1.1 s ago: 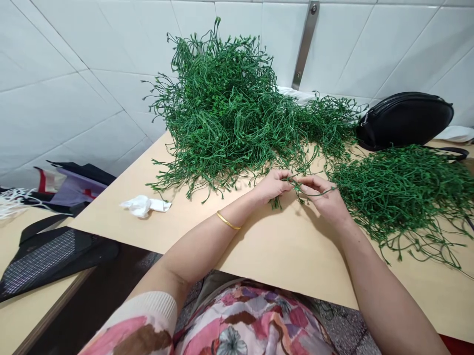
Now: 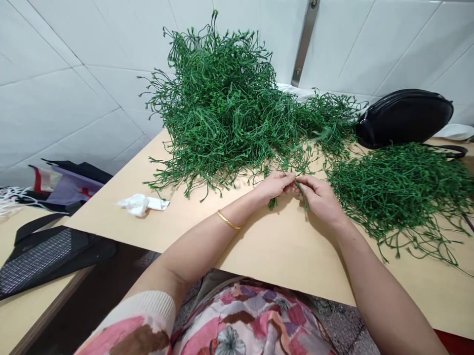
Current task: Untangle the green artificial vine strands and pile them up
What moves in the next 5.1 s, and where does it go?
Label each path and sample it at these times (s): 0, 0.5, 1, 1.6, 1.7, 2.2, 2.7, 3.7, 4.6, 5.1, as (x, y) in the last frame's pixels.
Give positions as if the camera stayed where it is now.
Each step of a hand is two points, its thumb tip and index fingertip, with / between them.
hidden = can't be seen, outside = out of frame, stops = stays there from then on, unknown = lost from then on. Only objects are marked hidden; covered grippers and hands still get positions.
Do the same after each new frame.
left hand: (299, 176)/(294, 189) (292, 191)/(293, 188) (300, 180)/(293, 186) (304, 180)/(295, 192) (306, 180)/(296, 194) (308, 173)/(294, 185) (306, 183)/(295, 191) (300, 176)/(293, 182) (303, 174)/(302, 181) (294, 178)/(292, 184)
right hand: (300, 185)/(291, 183) (298, 188)/(292, 188) (299, 184)/(293, 184) (306, 185)/(307, 197) (310, 185)/(310, 198) (302, 184)/(300, 191) (301, 187)/(299, 192) (291, 190)/(296, 182) (297, 181)/(305, 183) (293, 183)/(295, 189)

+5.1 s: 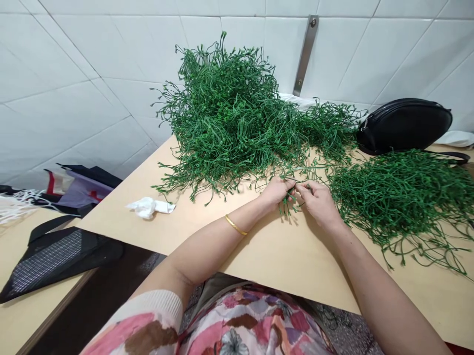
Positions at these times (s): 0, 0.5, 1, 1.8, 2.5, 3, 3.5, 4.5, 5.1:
small tangled bunch of green vine strands: (289, 199) (289, 201) (293, 203) (284, 192) (284, 213) (286, 214) (283, 193) (293, 190) (303, 199)
left hand: (296, 183)/(295, 188) (302, 186)/(298, 189) (312, 178)/(301, 191) (293, 177)/(293, 176) (291, 188)/(286, 201) (295, 190)/(287, 202) (288, 168)/(290, 180) (292, 180)/(302, 176) (303, 181)/(300, 196)
right hand: (295, 187)/(297, 193) (303, 190)/(306, 199) (324, 191)/(325, 202) (393, 167)/(403, 167) (334, 175)/(329, 181) (337, 172)/(334, 174) (335, 176)/(326, 176) (291, 198)/(293, 192) (308, 191)/(304, 205)

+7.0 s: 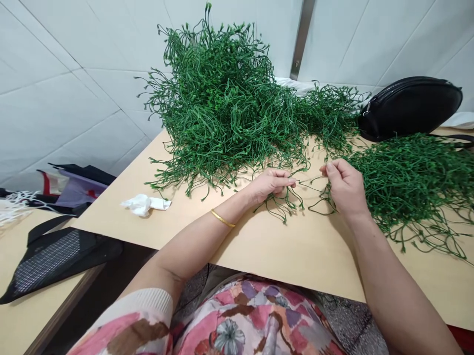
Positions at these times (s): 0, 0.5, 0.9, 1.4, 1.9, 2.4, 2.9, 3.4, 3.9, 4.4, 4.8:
small tangled bunch of green vine strands: (284, 200) (286, 199) (288, 199) (287, 199) (286, 201) (282, 198) (274, 190) (278, 196) (279, 199) (287, 199) (286, 206)
left hand: (300, 183)/(293, 188) (300, 178)/(292, 185) (300, 179)/(289, 184) (299, 180)/(289, 185) (300, 188)/(291, 194) (285, 183)/(285, 189) (283, 170)/(276, 172) (289, 176)/(282, 181) (295, 178)/(285, 184) (300, 173)/(291, 181) (303, 179)/(293, 185)
right hand: (329, 162)/(325, 171) (292, 185)/(291, 182) (295, 185)/(298, 189) (293, 187)/(296, 187) (300, 187)/(298, 184) (302, 206)/(307, 217) (391, 161)/(402, 155) (290, 179)/(289, 181) (292, 184)/(294, 188) (299, 170)/(303, 177) (305, 178)/(306, 193)

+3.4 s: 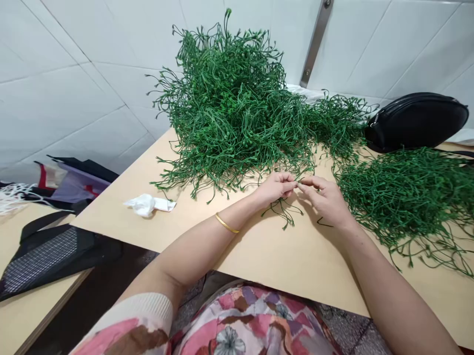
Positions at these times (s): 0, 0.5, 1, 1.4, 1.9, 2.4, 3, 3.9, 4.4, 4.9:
small tangled bunch of green vine strands: (287, 203) (287, 206) (296, 207) (297, 215) (290, 203) (305, 195) (308, 190) (300, 195) (296, 193) (300, 196)
left hand: (299, 184)/(292, 188) (305, 186)/(294, 191) (311, 181)/(301, 188) (316, 188)/(305, 194) (300, 171)/(291, 179) (305, 171)/(302, 168) (307, 183)/(310, 183) (309, 186)/(304, 187) (304, 181)/(299, 182) (301, 185)/(301, 182)
right hand: (300, 186)/(298, 188) (302, 192)/(303, 196) (310, 179)/(313, 186) (318, 187)/(317, 202) (409, 162)/(399, 179) (361, 178)/(361, 172) (326, 175)/(314, 180) (309, 188)/(305, 186) (314, 184)/(310, 185) (312, 188)/(311, 188)

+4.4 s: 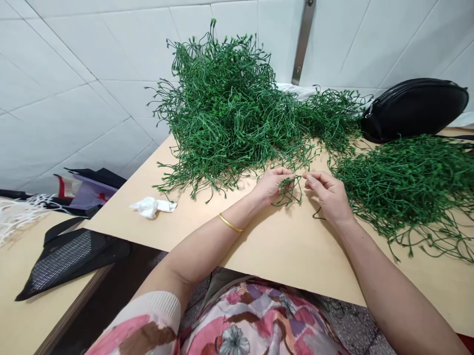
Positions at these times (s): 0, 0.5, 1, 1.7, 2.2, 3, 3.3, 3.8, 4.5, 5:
small tangled bunch of green vine strands: (290, 188) (293, 191) (293, 189) (296, 191) (300, 191) (304, 197) (300, 194) (295, 201) (302, 198) (295, 180)
single green vine strand: hidden hidden hidden hidden hidden hidden hidden (281, 212) (253, 260) (253, 260)
left hand: (296, 176)/(292, 177) (294, 180)/(294, 178) (297, 173)/(295, 178) (295, 190)/(295, 183) (295, 186)/(293, 182) (301, 193)/(297, 189) (297, 189)/(294, 185) (299, 196)/(293, 199) (302, 188)/(303, 185) (296, 177)/(290, 179)
right hand: (306, 178)/(304, 180) (304, 182)/(304, 183) (302, 184)/(305, 182) (304, 187)/(303, 183) (299, 187)/(301, 183) (301, 191)/(300, 182) (301, 189)/(297, 185) (301, 194)/(309, 203) (297, 185)/(300, 185) (284, 233)/(276, 217)

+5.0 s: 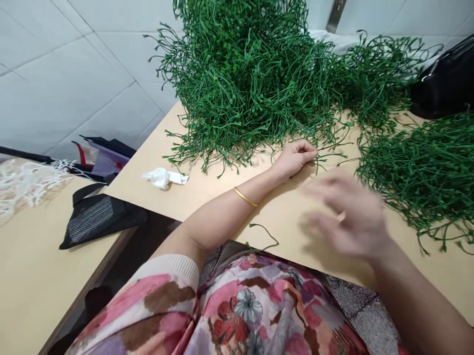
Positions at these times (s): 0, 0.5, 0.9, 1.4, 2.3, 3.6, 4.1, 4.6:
small tangled bunch of green vine strands: (317, 158) (308, 156) (322, 158) (325, 162) (323, 167) (318, 164) stops
single green vine strand: (265, 237) (318, 200) hidden hidden hidden hidden hidden hidden
left hand: (318, 154)/(312, 155) (317, 141)/(305, 148) (323, 148)/(312, 156) (323, 149)/(315, 156) (324, 167)/(317, 168) (324, 159)/(320, 151) (321, 165)/(318, 163) (321, 164)/(322, 164)
right hand: (307, 215)/(298, 196) (336, 208)/(333, 211) (400, 162)/(405, 176) (322, 155)/(319, 154) (324, 161)/(327, 167) (319, 165)/(321, 164) (322, 171)/(325, 166) (327, 162)/(328, 170)

